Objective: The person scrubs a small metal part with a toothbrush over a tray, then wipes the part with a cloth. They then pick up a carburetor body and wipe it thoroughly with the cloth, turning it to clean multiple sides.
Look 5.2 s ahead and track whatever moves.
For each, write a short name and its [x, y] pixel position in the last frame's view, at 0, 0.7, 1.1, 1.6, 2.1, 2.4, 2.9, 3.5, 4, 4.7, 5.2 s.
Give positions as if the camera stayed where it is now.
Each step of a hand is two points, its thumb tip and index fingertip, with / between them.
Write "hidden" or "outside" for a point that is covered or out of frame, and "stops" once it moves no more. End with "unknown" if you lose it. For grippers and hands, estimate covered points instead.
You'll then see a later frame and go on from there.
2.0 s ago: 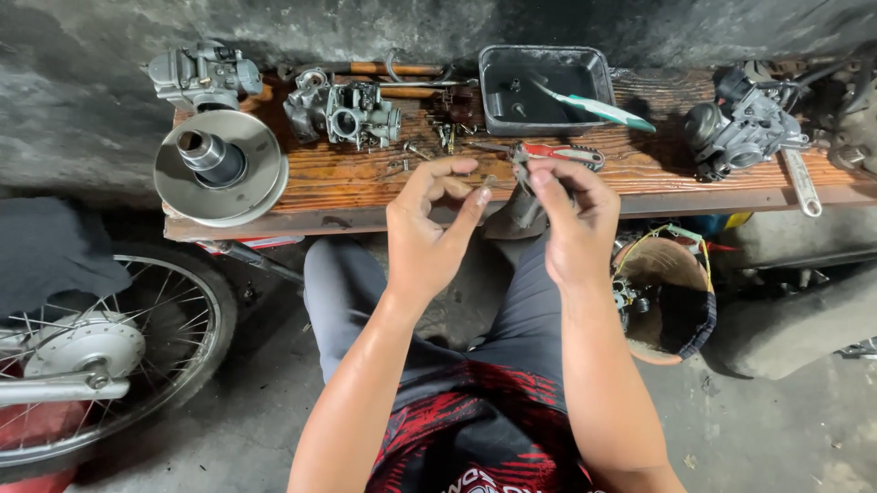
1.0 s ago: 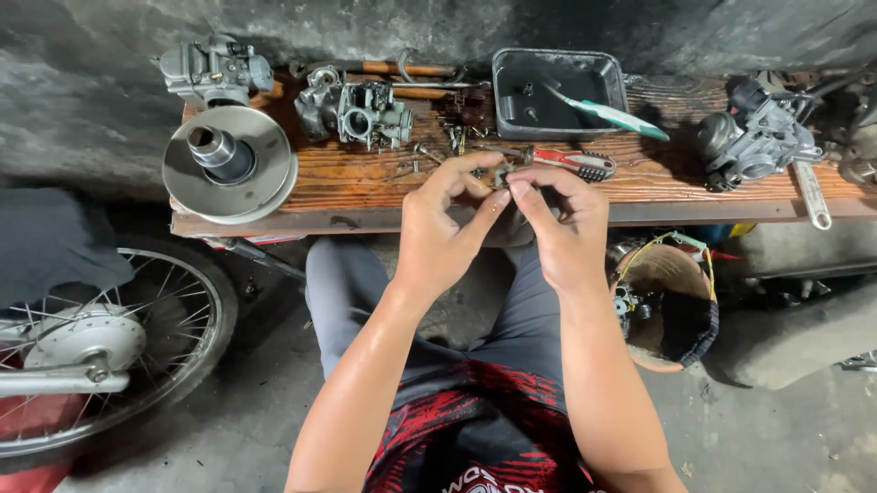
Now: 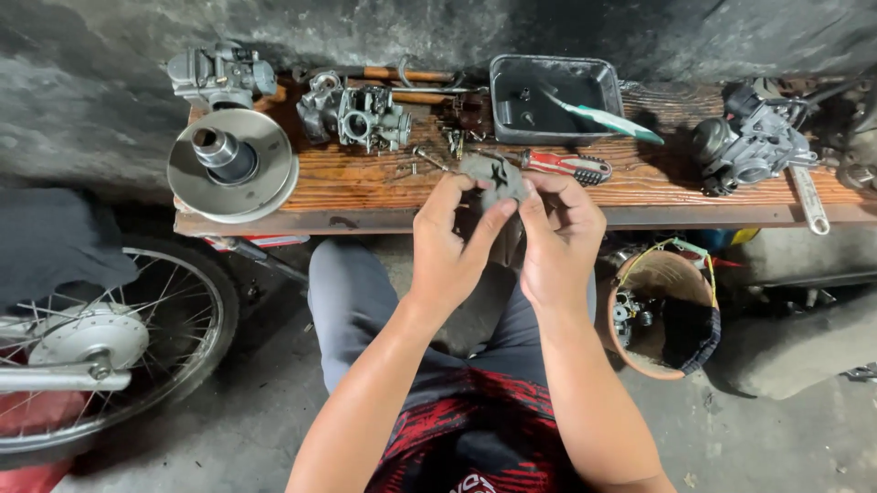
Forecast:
small metal part: hidden hidden [527, 144] hidden hidden hidden hidden hidden [424, 178] stops
grey cloth: [496, 189] [482, 186] [498, 180] [436, 168] [276, 148] [247, 122] [248, 123] [261, 123] [323, 122] [503, 185] [510, 182]
left hand: [509, 200]/[484, 194] [463, 176]/[460, 144] [492, 180]/[480, 153] [439, 171]/[447, 182] [283, 145]/[262, 126] [264, 116]/[239, 108] [260, 136]/[255, 128] [256, 141]/[253, 113] [329, 135]/[308, 107] [416, 144]/[329, 87] [414, 137]/[353, 92]
right hand: [520, 183]/[518, 182] [522, 165]/[519, 161] [546, 145]/[535, 141] [459, 176]/[461, 184] [501, 145]/[499, 149] [508, 160]/[507, 157] [481, 159]/[480, 153] [418, 186]/[420, 187] [455, 185]/[465, 151] [517, 184]/[521, 154] [522, 177]/[519, 150]

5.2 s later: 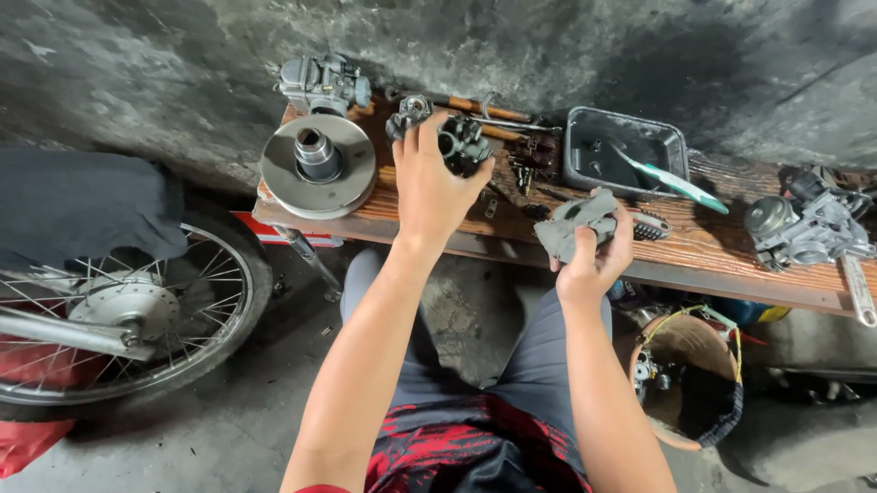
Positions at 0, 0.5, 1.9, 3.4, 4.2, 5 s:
grey cloth: [575, 225] [577, 223] [576, 223] [610, 267] [550, 246] [571, 244]
open carburetor body: [456, 142] [411, 108] [538, 233] [560, 253] [519, 250] [518, 245]
left hand: [489, 168]/[443, 119] [385, 103]/[385, 92] [549, 268]/[547, 208] [583, 307]/[548, 199] [545, 277]/[513, 222] [540, 278]/[509, 209]
right hand: [588, 222]/[590, 196] [586, 223]/[590, 199] [569, 231]/[581, 181] [591, 260]/[583, 248] [539, 278]/[521, 249] [572, 278]/[575, 263]

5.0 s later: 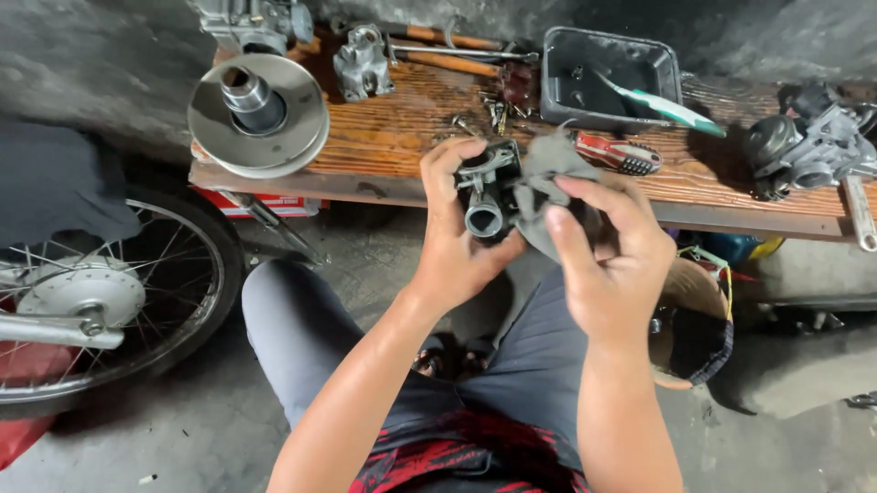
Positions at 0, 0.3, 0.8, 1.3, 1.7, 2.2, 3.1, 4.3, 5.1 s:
grey cloth: [551, 185] [543, 168] [541, 207] [544, 184] [553, 220] [550, 179] [536, 226] [512, 210] [516, 263]
open carburetor body: [489, 189] [508, 199] [501, 204] [489, 212] [497, 223] [492, 225] [462, 187] [466, 180] [460, 175]
left hand: [519, 227]/[478, 149] [525, 219]/[502, 147] [510, 246]/[497, 146] [511, 263]/[499, 159] [500, 272]/[508, 171] [509, 275]/[501, 157] [494, 229]/[443, 119] [489, 223]/[441, 121] [487, 220]/[411, 112]
right hand: [554, 223]/[557, 206] [537, 198]/[516, 179] [544, 210]/[525, 208] [559, 198]/[560, 175] [523, 230]/[524, 205] [552, 166]/[561, 160] [535, 203]/[525, 193] [497, 224]/[496, 191] [508, 248]/[506, 237]

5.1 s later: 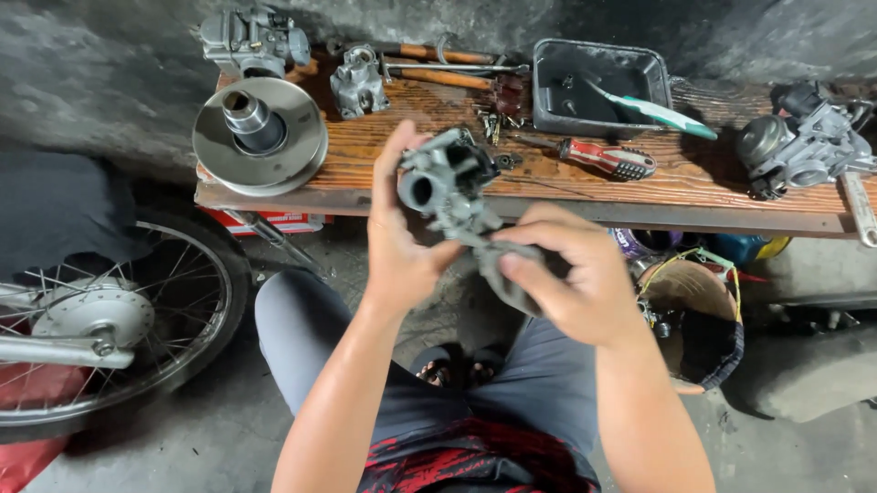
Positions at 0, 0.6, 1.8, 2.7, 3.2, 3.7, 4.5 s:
grey cloth: [510, 268] [530, 203] [553, 227] [559, 245] [560, 226] [547, 232] [526, 224]
open carburetor body: [452, 185] [463, 205] [479, 219] [496, 231] [493, 230] [493, 230] [476, 198]
left hand: [481, 228]/[401, 126] [458, 241]/[469, 154] [521, 286]/[483, 159] [519, 280]/[495, 153] [523, 274]/[519, 209] [504, 273]/[511, 216] [494, 241]/[491, 181]
right hand: [501, 254]/[499, 243] [508, 227]/[506, 184] [526, 241]/[548, 180] [534, 240]/[544, 201] [540, 237]/[564, 177] [548, 235]/[525, 210] [512, 233]/[518, 220]

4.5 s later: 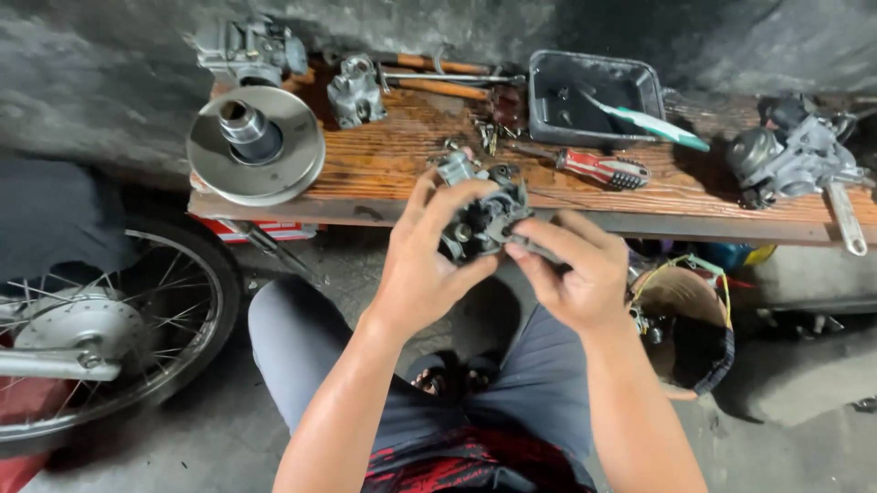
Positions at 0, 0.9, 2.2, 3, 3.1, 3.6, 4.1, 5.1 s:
grey cloth: [528, 236] [566, 247] [569, 246] [554, 167] [560, 157] [655, 40] [604, 25] [565, 96]
open carburetor body: [478, 210] [489, 206] [511, 220] [486, 164] [493, 157] [505, 82] [499, 18] [487, 62]
left hand: [496, 252]/[494, 193] [514, 233]/[511, 169] [535, 258]/[523, 191] [483, 163]/[452, 132] [485, 159]/[457, 134] [504, 68]/[488, 64] [499, 1]/outside [486, 67]/[457, 48]
right hand: [514, 244]/[520, 231] [568, 236]/[564, 225] [577, 233]/[567, 224] [521, 218]/[581, 151] [555, 190]/[589, 138] [637, 1]/[618, 11] outside/[627, 24] [522, 87]/[536, 78]

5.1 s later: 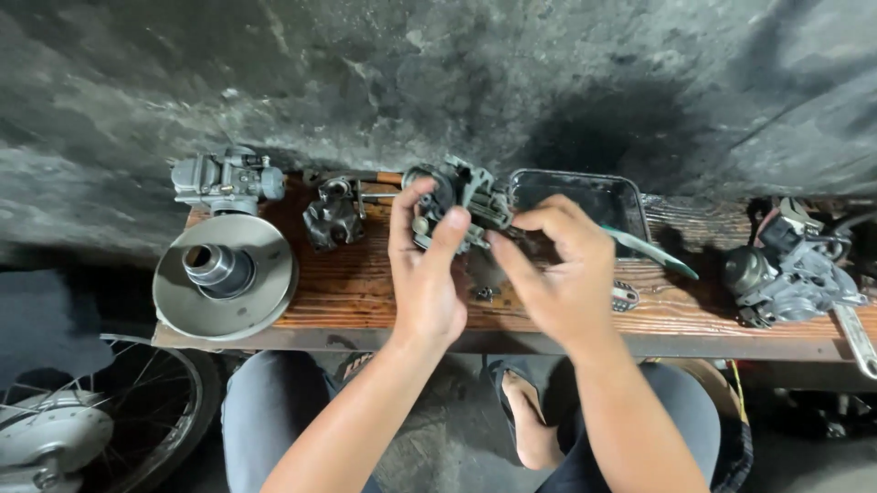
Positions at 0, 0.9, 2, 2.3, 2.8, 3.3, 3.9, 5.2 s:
grey cloth: [537, 246] [551, 245] [558, 231] [530, 253] [507, 260] [562, 192] [557, 222] [501, 277]
open carburetor body: [458, 205] [482, 227] [473, 220] [463, 208] [452, 200] [449, 209] [468, 221] [462, 215]
left hand: [456, 213]/[428, 190] [532, 261]/[485, 219] [510, 250]/[462, 205] [478, 231]/[448, 185] [454, 227]/[429, 178] [431, 242]/[424, 181] [452, 250]/[451, 190] [443, 232]/[439, 185]
right hand: [492, 234]/[506, 228] [538, 222]/[547, 208] [565, 215]/[576, 190] [514, 254]/[521, 228] [499, 259]/[509, 239] [575, 213]/[614, 181] [603, 209]/[582, 222] [489, 261]/[487, 227]

